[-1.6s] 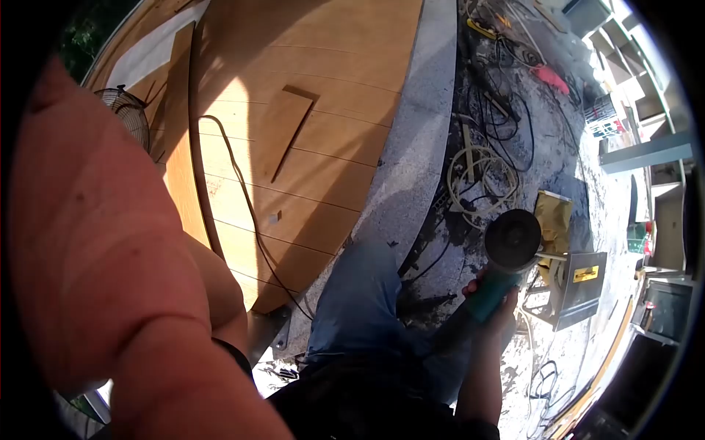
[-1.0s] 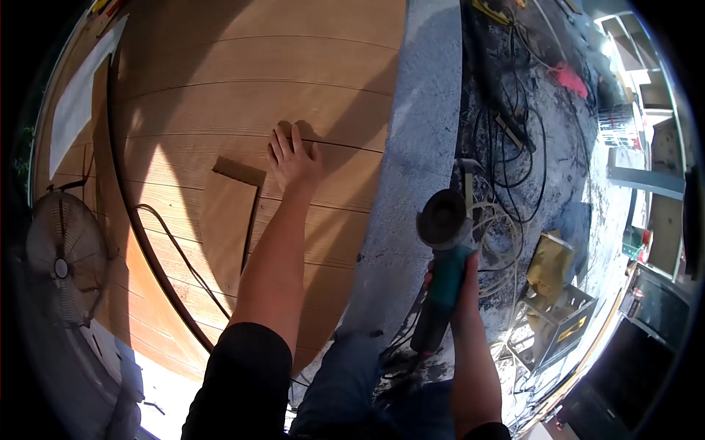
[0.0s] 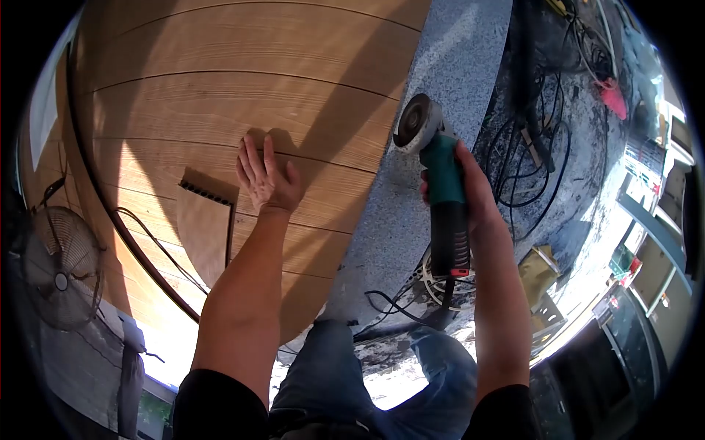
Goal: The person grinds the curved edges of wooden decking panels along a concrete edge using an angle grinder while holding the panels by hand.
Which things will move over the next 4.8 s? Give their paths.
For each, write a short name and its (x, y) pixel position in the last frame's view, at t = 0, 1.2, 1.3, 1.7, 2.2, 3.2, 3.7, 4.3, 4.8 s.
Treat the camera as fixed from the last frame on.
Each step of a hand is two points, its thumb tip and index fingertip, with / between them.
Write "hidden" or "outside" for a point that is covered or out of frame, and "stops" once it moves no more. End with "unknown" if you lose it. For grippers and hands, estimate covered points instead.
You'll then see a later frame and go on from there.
green and black corded angle grinder: (444, 185) (446, 176) (445, 176) (440, 187) (429, 208) (422, 219) (410, 241) (432, 198) (447, 168)
right hand: (461, 142)/(428, 159) (452, 129)/(424, 160) (451, 130)/(423, 161) (444, 140)/(419, 172) (437, 164)/(411, 194) (431, 176)/(406, 204) (418, 199)/(396, 225) (438, 153)/(415, 182) (448, 120)/(425, 153)

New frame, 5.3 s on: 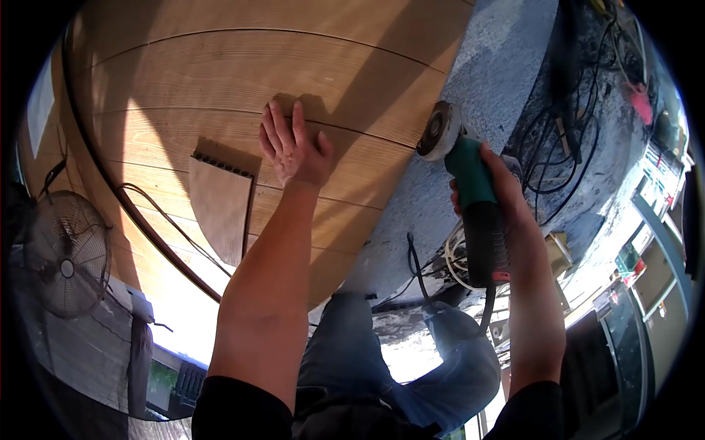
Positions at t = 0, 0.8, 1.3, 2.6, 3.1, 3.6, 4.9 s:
green and black corded angle grinder: (474, 190) (449, 219) (452, 216) (459, 304) (468, 365) (461, 388) (416, 399)
left hand: (321, 134)/(296, 101) (321, 134)/(296, 101) (321, 134)/(296, 101) (319, 135)/(294, 105) (396, 127)/(382, 89) (331, 305)/(335, 297) (271, 301)/(268, 299)
right hand: (484, 142)/(455, 170) (464, 178)/(436, 204) (465, 174)/(439, 198) (483, 284)/(452, 290) (490, 362)/(467, 353) (477, 388)/(464, 373) (434, 403)/(417, 392)

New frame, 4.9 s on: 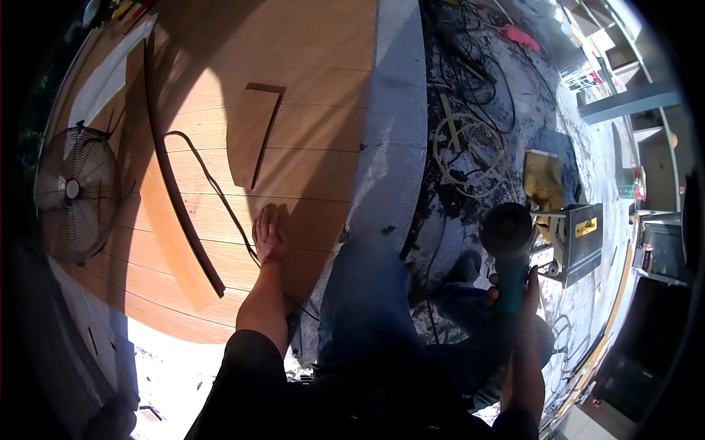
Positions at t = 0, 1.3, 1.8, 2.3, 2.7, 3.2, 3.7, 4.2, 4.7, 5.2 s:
green and black corded angle grinder: (509, 284) (497, 289) (495, 287) (492, 288) (466, 255) (396, 186) (386, 174) (384, 170) (382, 186) (378, 197)
left hand: (278, 228)/(276, 210) (278, 231)/(274, 213) (278, 230)/(274, 212) (278, 230)/(274, 211) (278, 230)/(275, 210) (288, 194)/(283, 177) stops
right hand: (536, 266)/(501, 265) (518, 268)/(487, 273) (514, 266)/(484, 272) (511, 265)/(480, 272) (483, 229)/(453, 241) (398, 158)/(387, 182) (387, 146)/(379, 169) (382, 141)/(377, 165) (378, 156)/(376, 179) (375, 169)/(371, 193)

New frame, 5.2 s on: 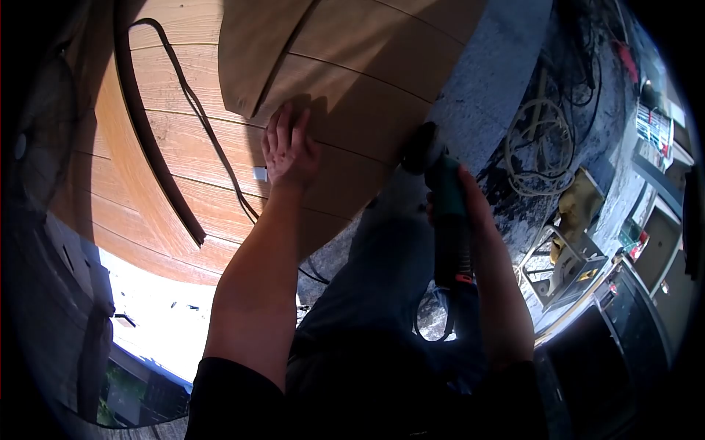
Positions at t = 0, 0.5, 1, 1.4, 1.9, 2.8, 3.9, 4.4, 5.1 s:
green and black corded angle grinder: (447, 200) (436, 215) (433, 221) (458, 188) (466, 174) (437, 212) (445, 202) stops
right hand: (462, 165)/(436, 181) (451, 179)/(428, 195) (449, 182)/(425, 201) (471, 152)/(444, 169) (479, 136)/(452, 155) (450, 176)/(430, 193) (458, 165)/(434, 183) (458, 164)/(434, 183) (456, 169)/(430, 190)

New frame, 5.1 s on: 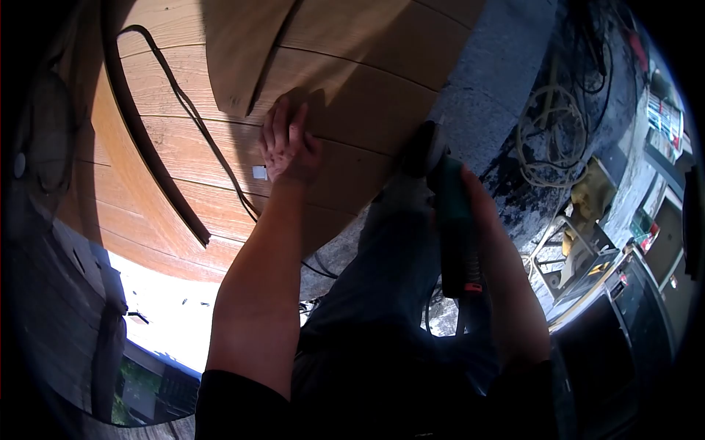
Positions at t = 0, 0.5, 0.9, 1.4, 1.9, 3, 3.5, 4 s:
green and black corded angle grinder: (453, 205) (465, 182) (443, 212) (428, 230) (439, 218) (405, 253) (423, 235) (409, 248)
right hand: (464, 165)/(438, 187) (478, 144)/(451, 161) (456, 174)/(433, 191) (441, 193)/(423, 208) (451, 182)/(427, 198) (421, 220)/(402, 234) (438, 201)/(417, 215) (424, 216)/(404, 233)

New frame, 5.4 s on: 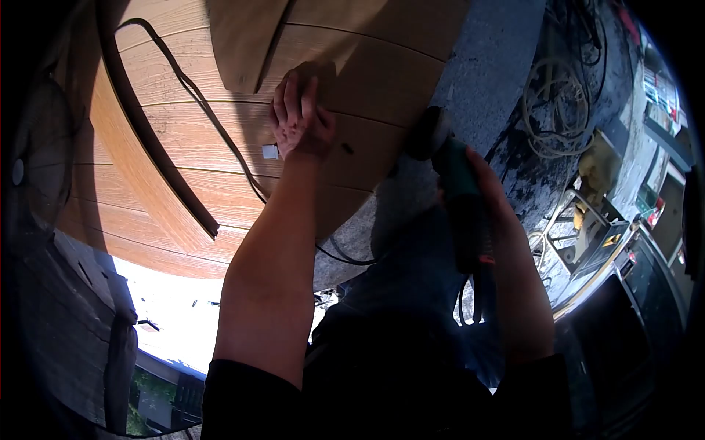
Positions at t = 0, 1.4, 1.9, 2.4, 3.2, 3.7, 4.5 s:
green and black corded angle grinder: (460, 185) (462, 183) (447, 207) (452, 195) (440, 214) (476, 166) (439, 219)
right hand: (468, 148)/(445, 167) (468, 145)/(446, 164) (455, 167)/(434, 187) (462, 156)/(438, 178) (448, 175)/(427, 199) (480, 124)/(458, 147) (448, 178)/(426, 200)

